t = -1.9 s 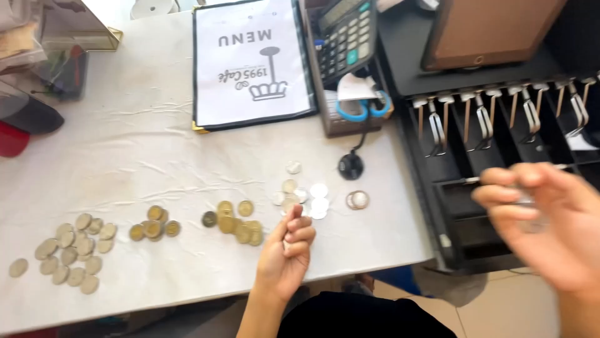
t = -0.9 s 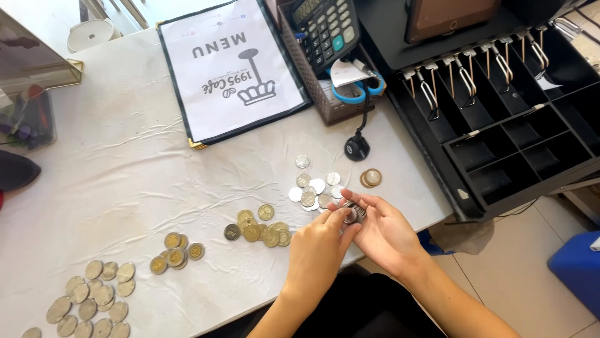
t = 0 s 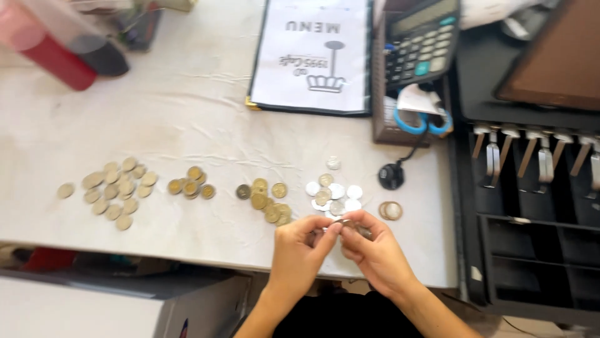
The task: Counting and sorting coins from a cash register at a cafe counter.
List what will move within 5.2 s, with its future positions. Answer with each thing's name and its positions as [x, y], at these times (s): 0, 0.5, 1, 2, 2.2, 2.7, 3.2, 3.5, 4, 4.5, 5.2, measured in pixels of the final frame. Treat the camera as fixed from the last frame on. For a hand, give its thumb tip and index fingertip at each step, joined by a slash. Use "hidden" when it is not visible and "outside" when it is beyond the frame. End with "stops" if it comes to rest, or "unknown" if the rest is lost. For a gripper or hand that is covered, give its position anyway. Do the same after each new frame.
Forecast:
handful of small silver coins: [345, 223] [282, 159] [259, 122] [246, 113] [247, 108] [242, 107] [263, 97] [254, 100] [252, 105] [249, 111] [242, 111]
small bunch of silver coins: [319, 234] [254, 164] [241, 154] [218, 136] [216, 135] [218, 140] [190, 144] [201, 145] [198, 143] [203, 147] [204, 147]
left hand: [336, 225]/[335, 225] [267, 162]/[258, 167] [265, 118]/[250, 123] [228, 132]/[248, 133] [227, 129]/[246, 129] [226, 134]/[248, 135] [192, 149]/[217, 142] [203, 147]/[219, 146] [199, 145]/[211, 144] [206, 148]/[215, 148] [209, 146]/[214, 147]
right hand: [348, 229]/[343, 221] [299, 161]/[297, 164] [270, 133]/[276, 133] [268, 135]/[272, 128] [277, 125]/[276, 129] [265, 134]/[275, 136] [288, 114]/[289, 118] [292, 107]/[284, 113] [278, 146]/[285, 139] [283, 130]/[284, 129] [270, 128]/[279, 133]

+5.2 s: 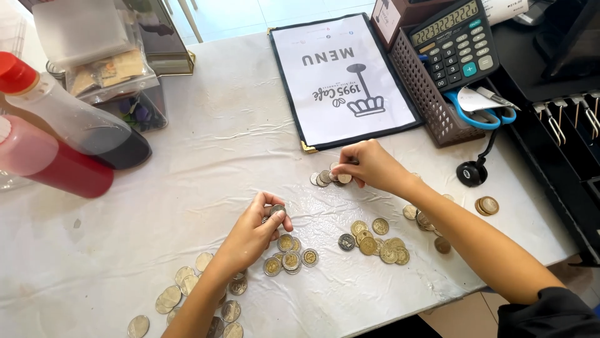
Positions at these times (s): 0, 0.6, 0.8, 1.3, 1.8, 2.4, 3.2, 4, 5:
handful of small silver coins: [351, 164] [352, 160] [327, 174] stops
small bunch of silver coins: [275, 213] [275, 212] [275, 212] [276, 212] [279, 213] [278, 211] [288, 195] hidden [351, 143]
left hand: [283, 211]/[283, 210] [284, 211]/[284, 209] [284, 211]/[284, 209] [283, 212]/[284, 209] [286, 213]/[287, 210] [286, 212]/[287, 209] [286, 192]/[292, 192] [374, 159]/[365, 142] [369, 142]/[369, 147]
right hand: [334, 171]/[341, 174] [340, 171]/[342, 171] [339, 154]/[345, 159] [333, 152]/[338, 152] [336, 176]/[336, 158] [325, 178]/[340, 168] [368, 156]/[363, 151] [412, 148]/[406, 148] [375, 146]/[375, 138]

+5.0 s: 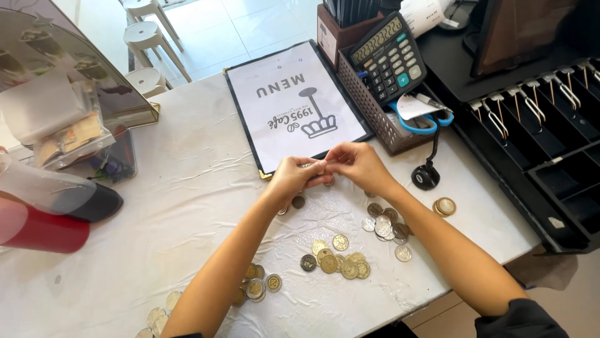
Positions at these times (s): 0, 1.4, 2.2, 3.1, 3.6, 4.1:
small bunch of silver coins: [307, 166] hidden hidden hidden hidden [297, 154]
left hand: [323, 164]/[327, 167] [320, 154]/[322, 151] [320, 152]/[310, 170] [312, 144]/[310, 152] [319, 145]/[317, 156] [297, 138]/[308, 139]

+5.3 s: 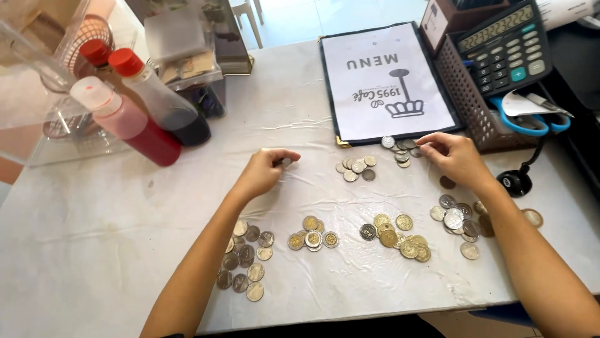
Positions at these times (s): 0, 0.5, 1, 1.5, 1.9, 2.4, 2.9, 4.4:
left hand: [285, 166]/[298, 157] [293, 164]/[292, 150] [293, 157]/[294, 149] [292, 156]/[295, 150] [289, 160]/[295, 148] [294, 156]/[298, 146] [295, 151]/[302, 142] outside
right hand: [422, 149]/[419, 143] [425, 148]/[422, 142] [422, 149]/[420, 143] [422, 150]/[419, 144] [421, 151]/[417, 144] [420, 152]/[417, 144] [417, 155]/[413, 147] outside

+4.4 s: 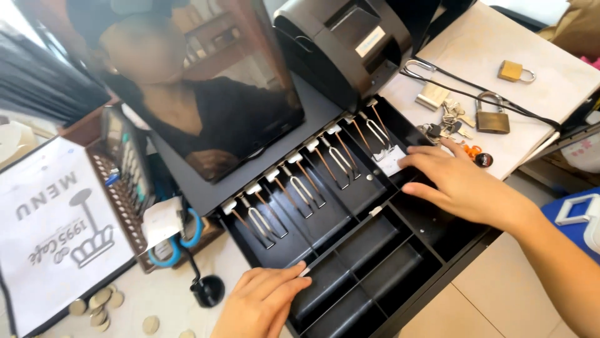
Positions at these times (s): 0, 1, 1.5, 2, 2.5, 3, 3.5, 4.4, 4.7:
stack of small silver coins: [101, 326] [101, 326] [110, 300] [120, 299] [70, 321] [80, 330] [66, 329] [135, 264] [128, 303]
left hand: [292, 299]/[304, 281] outside [125, 317]/[111, 302] [107, 313]/[105, 299] [68, 298]/[74, 302] [69, 320]/[73, 309] [50, 323]/[66, 318] [97, 314]/[102, 299] [71, 319]/[78, 310]
right hand: [407, 188]/[403, 165] outside/[123, 319] [135, 302]/[120, 291] [138, 298]/[138, 290] [127, 310]/[122, 299] [138, 305]/[137, 288] [62, 321]/[47, 320] [132, 252]/[125, 254] [122, 286]/[105, 298]

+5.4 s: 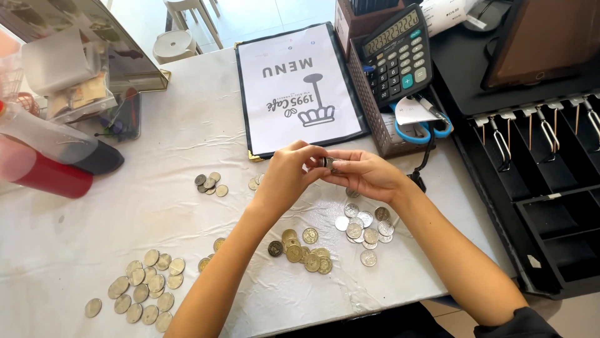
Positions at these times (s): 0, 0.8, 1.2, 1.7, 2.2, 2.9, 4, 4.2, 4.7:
stack of small silver coins: [327, 163] [327, 165] [334, 164] [331, 163] [334, 164] [342, 160] [267, 160] [275, 166] [285, 177]
left hand: [326, 170]/[327, 152] [333, 169]/[325, 154] [288, 132]/[302, 135] [330, 169]/[319, 158] [297, 140]/[311, 135] [299, 140]/[308, 133] [267, 144]/[267, 153] [262, 145]/[281, 147] [269, 160]/[286, 157]
right hand: [336, 161]/[318, 156] [338, 162]/[319, 155] [339, 164]/[317, 153] [337, 163]/[317, 153] [345, 169]/[318, 149] [346, 140]/[322, 146] [345, 147]/[347, 162] [302, 184]/[301, 173] [287, 171]/[288, 164]

